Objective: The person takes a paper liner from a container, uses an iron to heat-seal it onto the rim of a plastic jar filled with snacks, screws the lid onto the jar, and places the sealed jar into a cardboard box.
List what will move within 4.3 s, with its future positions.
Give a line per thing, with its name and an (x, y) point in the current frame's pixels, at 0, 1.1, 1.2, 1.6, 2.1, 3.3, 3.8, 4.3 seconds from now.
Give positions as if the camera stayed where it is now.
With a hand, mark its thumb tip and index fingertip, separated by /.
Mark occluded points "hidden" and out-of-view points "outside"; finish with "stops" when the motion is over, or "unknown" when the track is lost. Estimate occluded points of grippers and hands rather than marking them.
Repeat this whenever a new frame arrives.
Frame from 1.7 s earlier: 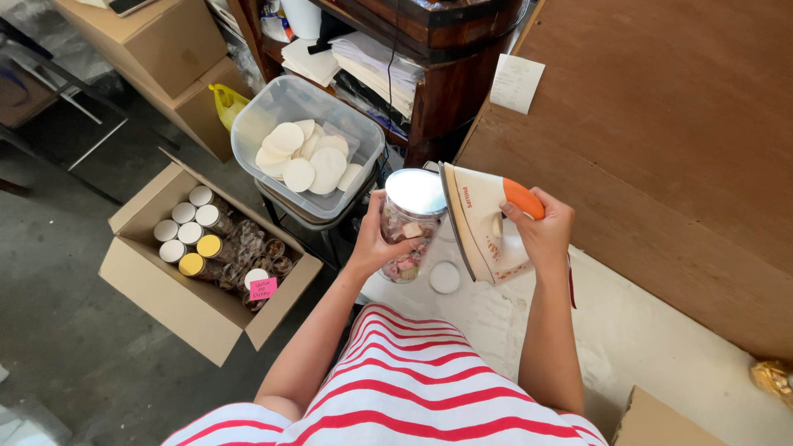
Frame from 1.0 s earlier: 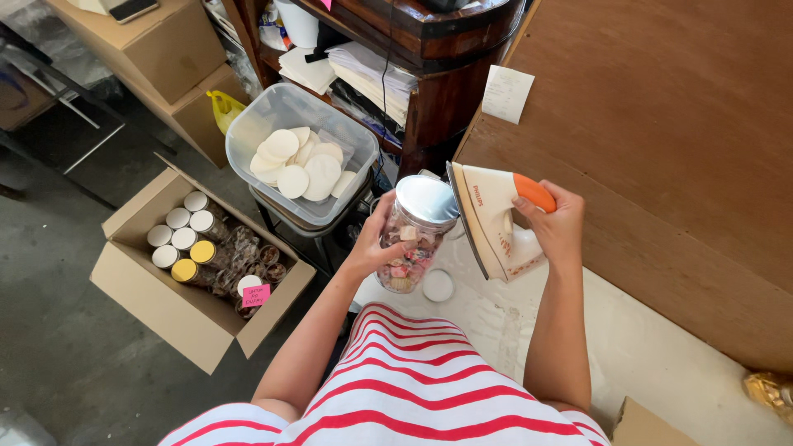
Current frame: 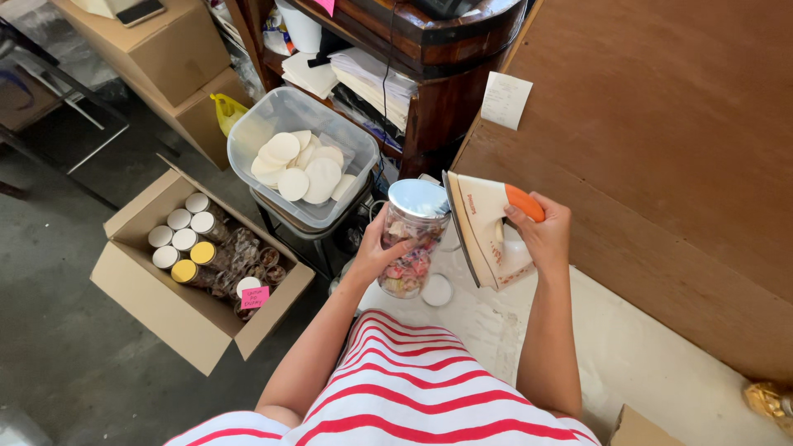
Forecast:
clear plastic snack jar with foil seal: (413, 238) (414, 235) (414, 236) (413, 237) (420, 242) (419, 245) (419, 251) (425, 248)
white iron with orange handle: (493, 228) (491, 221) (491, 222) (497, 230) (506, 214) (491, 216) (496, 217) (499, 224)
left hand: (417, 240)/(409, 198) (424, 247)/(399, 196) (425, 252)/(398, 197) (424, 243)/(397, 190) (423, 257)/(414, 204) stops
right hand: (506, 203)/(518, 212) (501, 211)/(519, 221) (503, 210)/(519, 221) (513, 211)/(523, 218) (529, 185)/(543, 190) (506, 189)/(512, 205) (509, 190)/(517, 205) (510, 197)/(516, 213)

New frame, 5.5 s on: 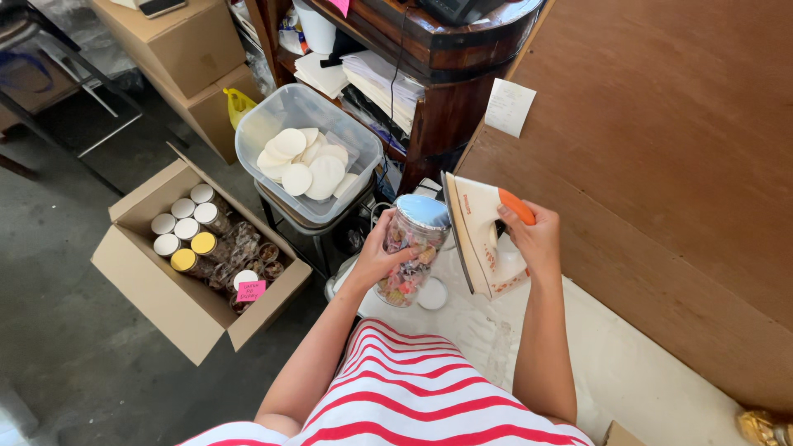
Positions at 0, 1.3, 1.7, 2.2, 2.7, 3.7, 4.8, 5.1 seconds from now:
white iron with orange handle: (488, 233) (486, 234) (482, 229) (482, 224) (505, 222) (500, 226) (499, 236) (500, 234)
left hand: (420, 249)/(410, 214) (424, 245)/(406, 209) (423, 240)/(400, 207) (423, 237)/(397, 206) (419, 240)/(398, 199) (424, 256)/(416, 205) (416, 243)/(410, 219) (426, 264)/(413, 213)
right hand: (501, 206)/(512, 223) (498, 209)/(509, 227) (492, 213)/(507, 225) (490, 216)/(509, 226) (523, 206)/(534, 223) (515, 204)/(524, 214) (515, 211)/(522, 225) (515, 211)/(521, 224)

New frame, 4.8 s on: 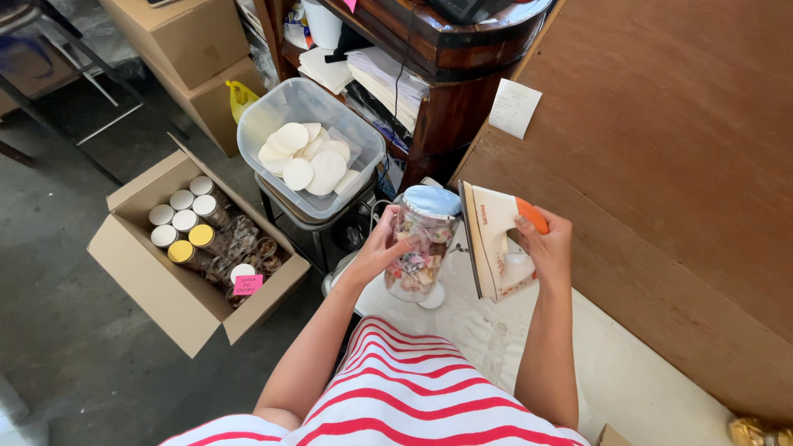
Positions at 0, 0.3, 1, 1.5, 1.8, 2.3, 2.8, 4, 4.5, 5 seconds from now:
white iron with orange handle: (501, 238) (501, 236) (519, 227) (501, 238) (505, 234) (499, 237) (495, 227) (502, 242) (501, 236) (506, 242)
left hand: (418, 242)/(412, 218) (426, 263)/(415, 212) (430, 261)/(423, 218) (413, 244)/(410, 203) (430, 270)/(418, 204) (431, 247)/(419, 203) (431, 244)/(412, 197) (416, 250)/(409, 205) (432, 259)/(412, 198) (423, 254)/(424, 206)
right hand: (517, 213)/(524, 227) (517, 213)/(523, 226) (545, 200)/(551, 209) (521, 212)/(524, 218) (523, 208)/(528, 218) (515, 214)/(522, 223) (508, 218)/(522, 227) (515, 216)/(527, 227) stops

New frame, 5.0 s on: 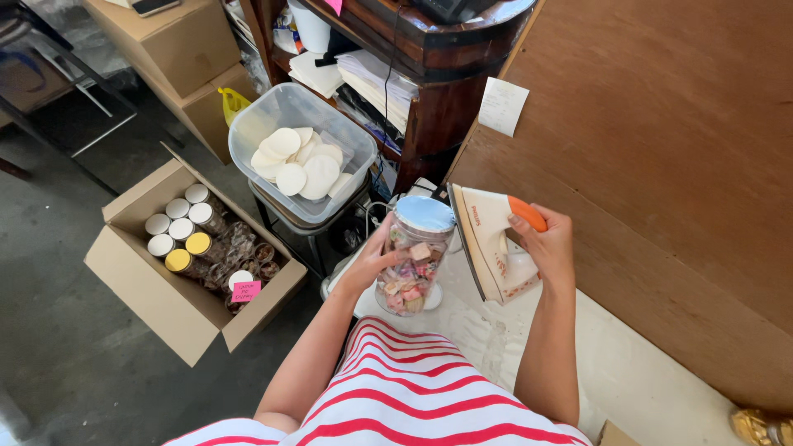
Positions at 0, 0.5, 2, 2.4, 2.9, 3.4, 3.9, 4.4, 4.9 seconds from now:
left hand: (414, 256)/(414, 208) (418, 254)/(402, 201) (418, 268)/(404, 206) (408, 273)/(404, 212) (401, 250)/(393, 206) (402, 277)/(409, 220) (399, 265)/(403, 215) (393, 247)/(412, 220) (411, 277)/(407, 214)
right hand: (510, 214)/(520, 222) (509, 217)/(516, 225) (522, 208)/(534, 220) (504, 222)/(519, 229) (510, 215)/(521, 226) (516, 214)/(524, 226) (518, 217)/(528, 225) (510, 219)/(520, 228) (531, 217)/(540, 228)

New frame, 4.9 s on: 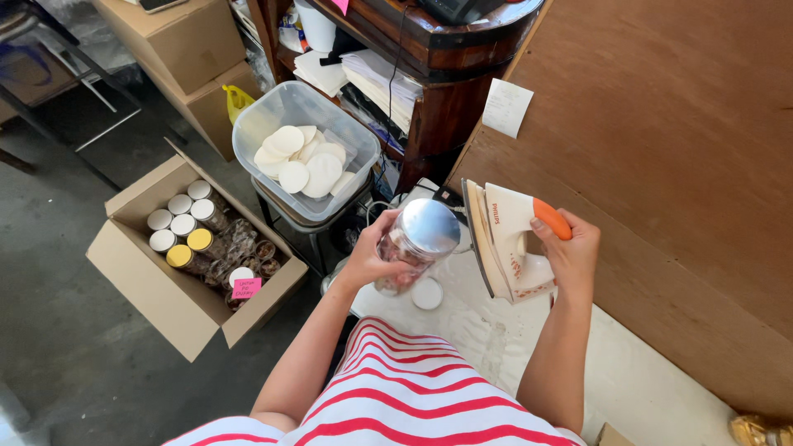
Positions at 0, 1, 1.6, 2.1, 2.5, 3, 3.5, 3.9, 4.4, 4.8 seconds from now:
clear plastic snack jar with foil seal: (414, 245) (418, 241) (423, 252) (418, 255) (417, 254) (418, 253) (415, 256) (413, 256) (412, 266) (414, 264)
white iron with orange handle: (513, 239) (503, 246) (505, 243) (498, 236) (493, 234) (494, 238) (494, 242) (495, 245) stops
left hand: (414, 276)/(410, 214) (426, 279)/(413, 212) (407, 240)/(423, 222) (413, 233)/(416, 207) (414, 244)/(407, 206) (420, 253)/(413, 211) (409, 246)/(412, 219) (413, 245)/(416, 212) (399, 232)/(410, 211) (402, 234)/(411, 219)
right hand: (534, 218)/(544, 230) (515, 223)/(533, 238) (522, 218)/(530, 233) (514, 213)/(519, 229) (508, 216)/(517, 231) (509, 219)/(517, 233) (509, 222)/(518, 236) stops

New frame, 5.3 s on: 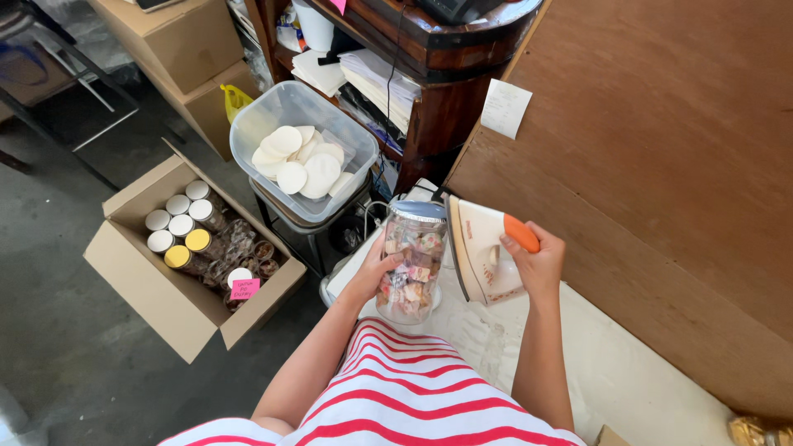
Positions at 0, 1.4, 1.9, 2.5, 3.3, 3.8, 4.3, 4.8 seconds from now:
clear plastic snack jar with foil seal: (410, 261) (401, 261) (406, 265) (404, 268) (401, 263) (404, 255) (399, 249) (385, 234)
white iron with orange handle: (491, 249) (496, 251) (504, 251) (503, 252) (520, 247) (489, 247) (461, 241) (473, 254)
left hand: (406, 257)/(406, 218) (396, 260)/(405, 218) (398, 264)/(410, 220) (397, 262)/(405, 215) (392, 276)/(397, 218) (404, 296)/(399, 226) (404, 283)/(394, 224) (395, 270)/(380, 211)
right hand: (503, 237)/(516, 242) (509, 258)/(538, 253) (514, 260)/(537, 250) (513, 267)/(538, 253) (536, 245)/(557, 246) (494, 226)/(516, 231) (457, 223)/(482, 224) (470, 244)/(494, 240)

